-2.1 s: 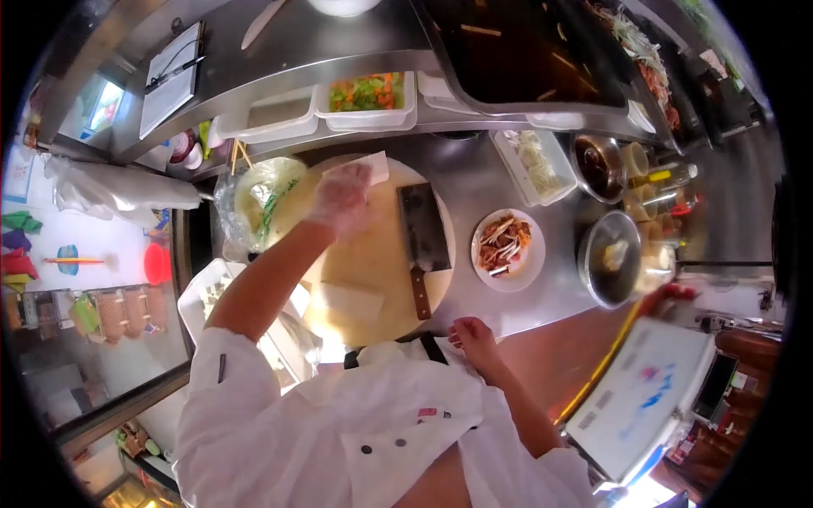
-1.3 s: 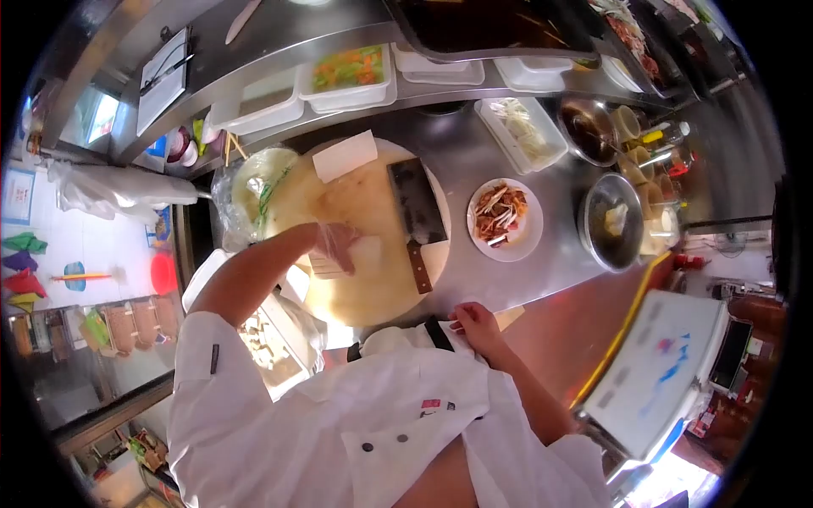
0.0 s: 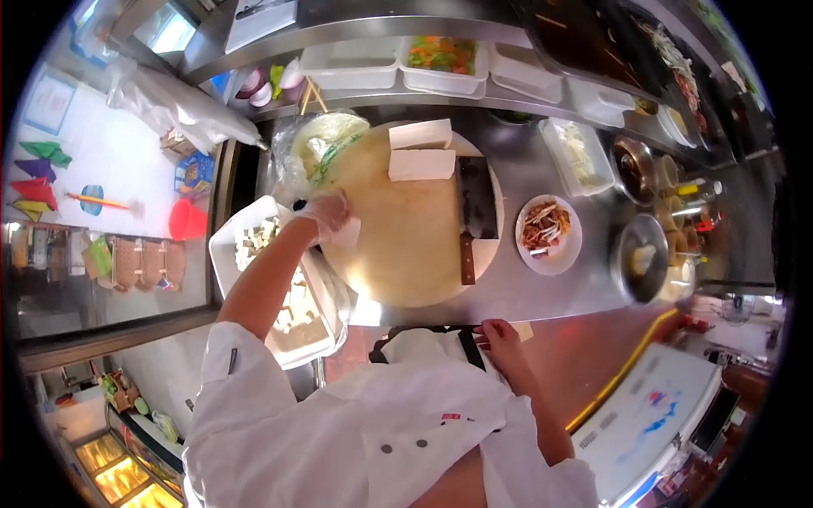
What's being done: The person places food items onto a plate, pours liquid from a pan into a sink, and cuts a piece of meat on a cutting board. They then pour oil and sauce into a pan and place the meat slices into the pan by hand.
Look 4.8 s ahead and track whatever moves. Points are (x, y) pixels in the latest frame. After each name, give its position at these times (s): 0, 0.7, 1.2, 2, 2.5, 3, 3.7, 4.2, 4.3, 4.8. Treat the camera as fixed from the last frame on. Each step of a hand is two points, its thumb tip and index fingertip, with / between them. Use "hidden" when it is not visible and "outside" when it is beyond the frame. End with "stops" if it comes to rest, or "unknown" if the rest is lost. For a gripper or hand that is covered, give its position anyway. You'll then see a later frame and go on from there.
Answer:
stainless steel fridge door: hidden hidden hidden (708, 287) (685, 314) (669, 330) (677, 329) (698, 325) (711, 311) (719, 301)
large chunk of raw meat: hidden hidden hidden hidden hidden (682, 252) (691, 261) (721, 324) (730, 336) (661, 387)
left hand: (343, 223)/(340, 211) (493, 317)/(492, 310) (628, 356)/(628, 342) (718, 291)/(717, 272) (716, 310)/(715, 302) (684, 254)/(682, 241) (689, 269)/(691, 259) (718, 333)/(721, 329) (725, 347)/(730, 342) (660, 395)/(660, 387)
right hand: (486, 323)/(482, 324) (536, 413)/(534, 413) (604, 413)/(599, 412) (671, 382)/(669, 382) (698, 339)/(698, 338) (680, 358)/(678, 354) (687, 354)/(684, 350) (694, 345)/(692, 342) (700, 337)/(698, 334) (668, 380)/(668, 378)

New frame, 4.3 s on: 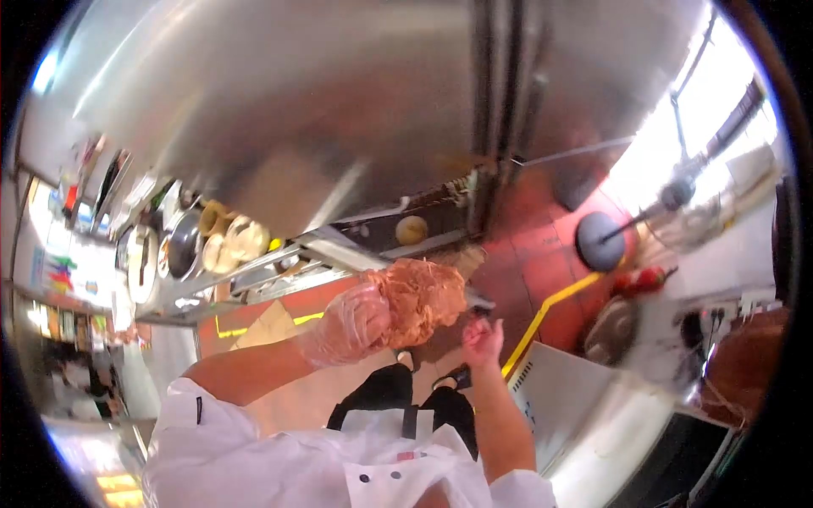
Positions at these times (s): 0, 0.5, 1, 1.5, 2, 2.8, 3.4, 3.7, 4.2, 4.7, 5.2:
cleaver with wooden handle: (144, 256) (144, 256) (144, 256) (144, 255) (155, 253) (153, 276) (128, 268) (132, 270) stops
stainless steel fridge door: (368, 260) (297, 236) hidden hidden hidden hidden hidden hidden hidden hidden hidden
large chunk of raw meat: (417, 300) (225, 378) (218, 448) (136, 356) (112, 278) (127, 277) stops
left hand: (380, 337)/(385, 320) (235, 390)/(233, 378) (221, 449)/(222, 448) (142, 363)/(138, 363) (120, 282)/(119, 277) (127, 280)/(131, 279) (127, 281)/(132, 283) (126, 281)/(131, 283) (125, 281)/(131, 282) (125, 277)/(126, 273) (128, 276)/(128, 274)
right hand: (498, 319)/(481, 316) (450, 411)/(457, 407) (193, 304)/(199, 303) (132, 288)/(134, 278) (139, 279)/(142, 265) (138, 288)/(143, 289) (113, 279)/(116, 274) (118, 280)/(121, 275) stops

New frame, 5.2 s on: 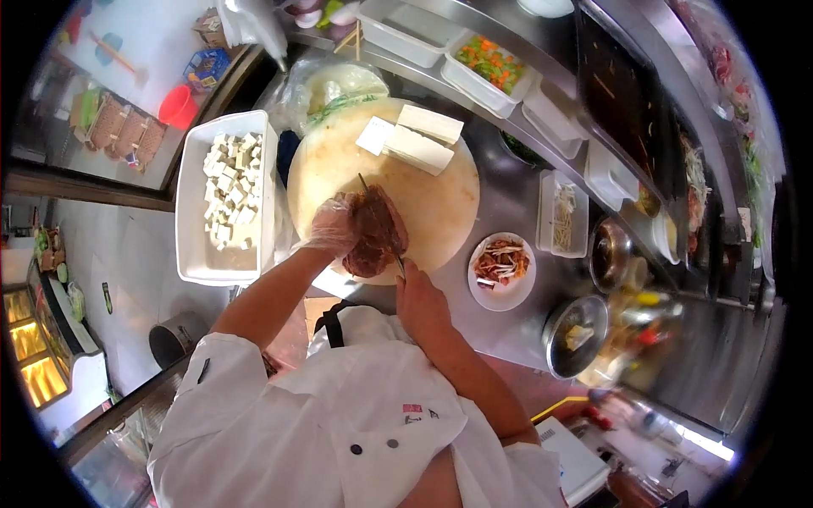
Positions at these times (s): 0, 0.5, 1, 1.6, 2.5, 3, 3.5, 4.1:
cleaver with wooden handle: (381, 221) (379, 211) (367, 194) (371, 195) (380, 205) (436, 281) (471, 290) (444, 267)
large chunk of raw meat: (368, 234) (373, 233) (374, 232) (374, 234) (371, 229) (316, 168) (308, 157) (308, 157)
small strip of raw meat: hidden hidden hidden hidden hidden (396, 206) (398, 209) (388, 233)
left hand: (360, 215)/(352, 199) (364, 210)/(354, 200) (363, 211)/(353, 203) (367, 215)/(355, 203) (366, 203)/(353, 196) (308, 149)/(292, 139) (393, 218)/(394, 196) (387, 255)/(388, 227)
right hand: (399, 282)/(408, 264) (403, 263)/(411, 254) (408, 246)/(410, 236) (404, 237)/(410, 233) (410, 247)/(415, 239) (458, 323)/(464, 319) (470, 334)/(474, 337) (451, 309)/(458, 310)

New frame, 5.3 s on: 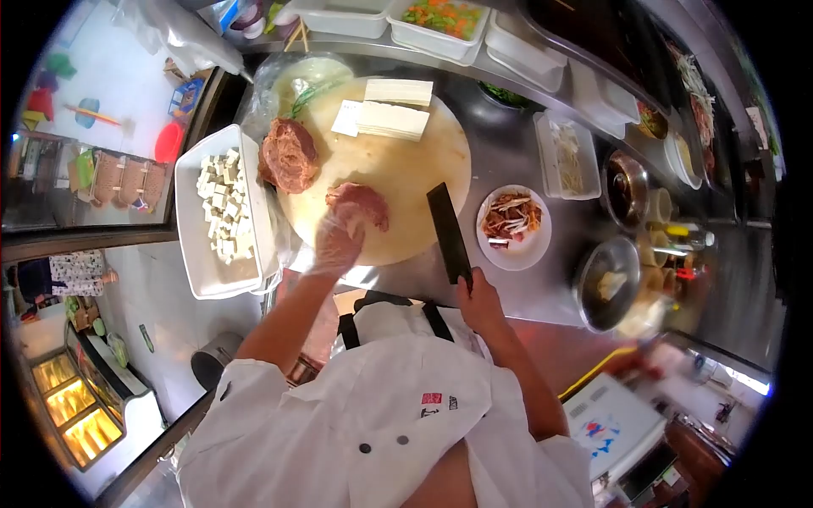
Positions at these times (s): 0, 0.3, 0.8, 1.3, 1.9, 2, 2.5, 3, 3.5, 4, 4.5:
cleaver with wooden handle: (450, 236) (449, 235) (425, 208) (408, 206) (410, 205) (410, 202) (381, 180) (403, 201) (386, 183) (398, 197) (391, 189)
small strip of raw meat: (360, 203) (369, 200) (376, 213) (380, 207) (374, 206) stops
left hand: (364, 224)/(360, 203) (369, 209)/(373, 184) (383, 222)/(369, 203) (382, 215)/(381, 192) (385, 210)/(392, 200) (386, 210)/(391, 200) (384, 208)/(392, 198) (386, 210)/(389, 203) (384, 212)/(392, 201) stops
right hand: (462, 280)/(469, 277) (462, 279)/(470, 277) (445, 262)/(453, 261) (438, 255)/(447, 254) (452, 249)/(460, 248) (453, 246)/(460, 245) (419, 222)/(425, 218) (447, 245)/(455, 246) (424, 227)/(430, 224) (439, 240)/(446, 241) (428, 235)/(433, 232)

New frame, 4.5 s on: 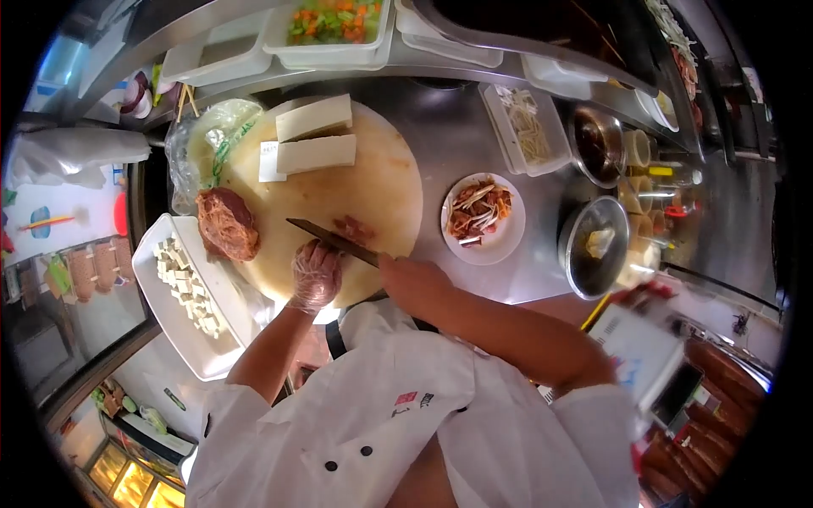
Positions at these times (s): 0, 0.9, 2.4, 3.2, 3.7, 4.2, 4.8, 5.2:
cleaver with wooden handle: (335, 240) (342, 247) (341, 261) (321, 243) (332, 256) (311, 238) (321, 251) (316, 244)
right hand: (388, 279)/(393, 271) (399, 286)/(404, 279) (402, 292)/(409, 286) (378, 268)/(383, 261) (401, 288)/(400, 279) (369, 264)/(371, 255) (386, 279)/(381, 268) (373, 265)/(378, 256)

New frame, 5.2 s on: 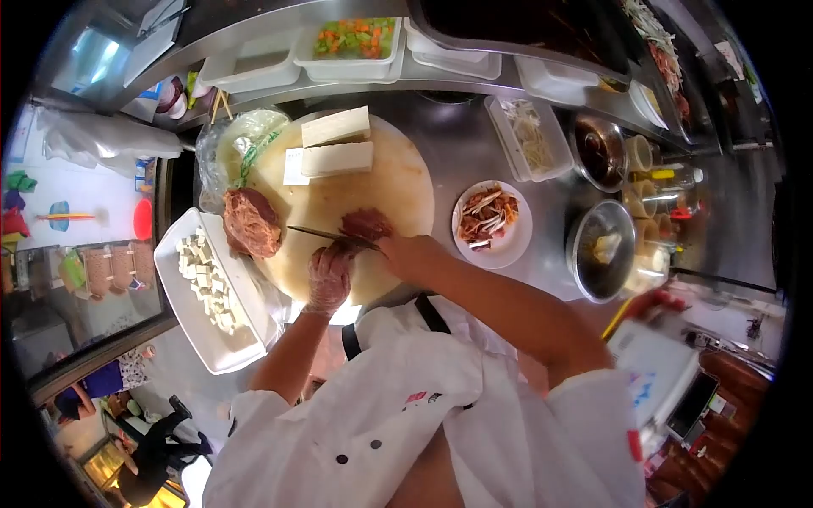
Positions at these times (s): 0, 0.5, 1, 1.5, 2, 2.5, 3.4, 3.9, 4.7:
cleaver with wooden handle: (335, 237) (345, 248) (337, 248) (322, 238) (341, 250) (333, 250) (349, 254) (329, 249) (332, 253)
right hand: (388, 258)/(392, 251) (406, 271)/(406, 266) (394, 267)/(397, 260) (375, 259)/(380, 255) (404, 271)/(401, 263) (389, 268)/(391, 259) (409, 275)/(408, 267) (385, 265)/(388, 259) (389, 265)/(390, 259)

